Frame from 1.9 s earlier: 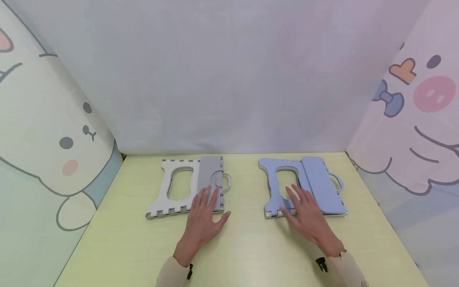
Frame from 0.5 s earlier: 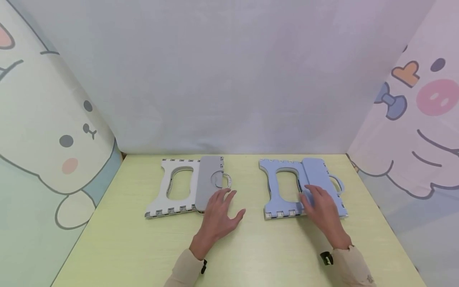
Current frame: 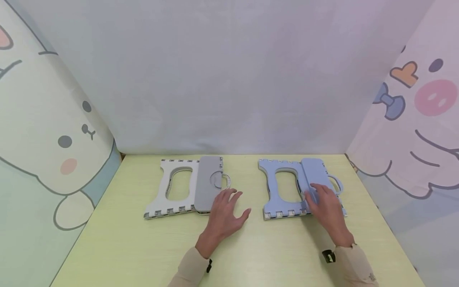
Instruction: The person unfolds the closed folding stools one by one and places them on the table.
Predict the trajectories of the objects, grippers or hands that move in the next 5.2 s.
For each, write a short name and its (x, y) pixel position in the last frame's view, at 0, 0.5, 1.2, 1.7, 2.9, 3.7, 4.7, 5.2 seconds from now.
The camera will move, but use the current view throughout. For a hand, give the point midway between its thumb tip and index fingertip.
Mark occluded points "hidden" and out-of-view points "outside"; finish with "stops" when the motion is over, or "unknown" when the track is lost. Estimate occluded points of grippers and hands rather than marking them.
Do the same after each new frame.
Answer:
left hand: (246, 205) (253, 205) (261, 206) (266, 206) (284, 208) (294, 210) (299, 212) (298, 211)
right hand: (312, 192) (317, 190) (324, 188) (329, 187) (341, 186) stops

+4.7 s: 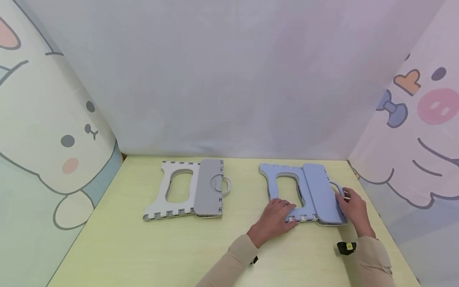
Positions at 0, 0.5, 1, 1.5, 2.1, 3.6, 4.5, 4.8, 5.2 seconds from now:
right hand: (345, 194) (345, 194) (346, 195) (347, 195) (348, 194) (351, 189) (354, 185) (356, 184) (358, 184)

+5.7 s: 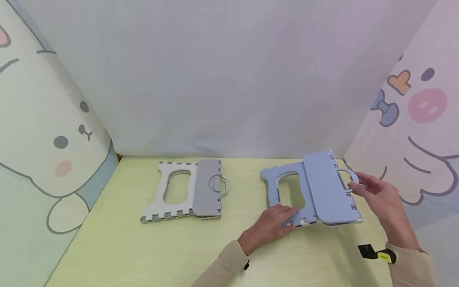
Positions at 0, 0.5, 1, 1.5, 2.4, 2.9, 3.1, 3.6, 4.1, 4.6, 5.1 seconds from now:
blue folding stool: (311, 190) (313, 190) (314, 189) (315, 188) (318, 187) stops
left hand: (298, 222) (300, 222) (300, 221) (301, 221) (303, 222) (304, 223) (304, 223) (306, 225) (307, 225) (308, 224) (310, 227)
right hand: (357, 180) (360, 180) (361, 180) (363, 178) (364, 171) (362, 169) (361, 168) (358, 165) (354, 163) (350, 160) (346, 160)

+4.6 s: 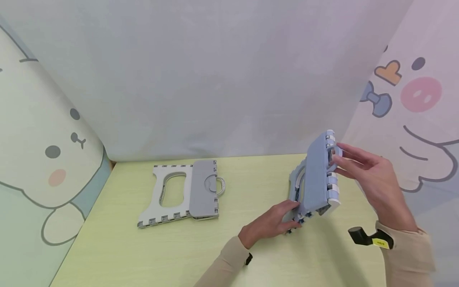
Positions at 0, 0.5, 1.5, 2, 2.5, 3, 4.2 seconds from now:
right hand: (342, 153) (338, 153) (338, 153) (340, 160) (338, 168) (338, 179) (327, 200)

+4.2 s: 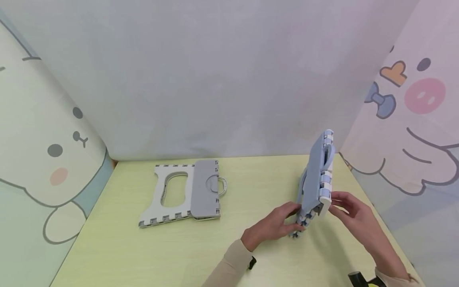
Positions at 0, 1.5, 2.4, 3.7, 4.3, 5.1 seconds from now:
left hand: (308, 221) (308, 223) (308, 223) (302, 218) (300, 217) (296, 215)
right hand: (331, 203) (318, 209) (313, 211) (316, 212) (319, 215) (323, 217)

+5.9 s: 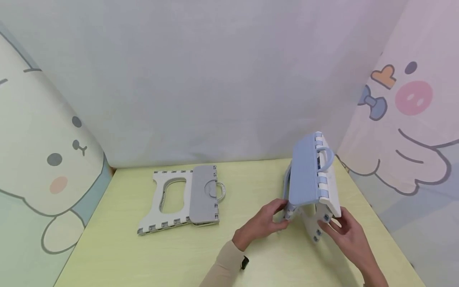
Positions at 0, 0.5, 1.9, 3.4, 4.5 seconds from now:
right hand: (326, 218) (328, 217) (332, 219) (335, 218) (335, 221)

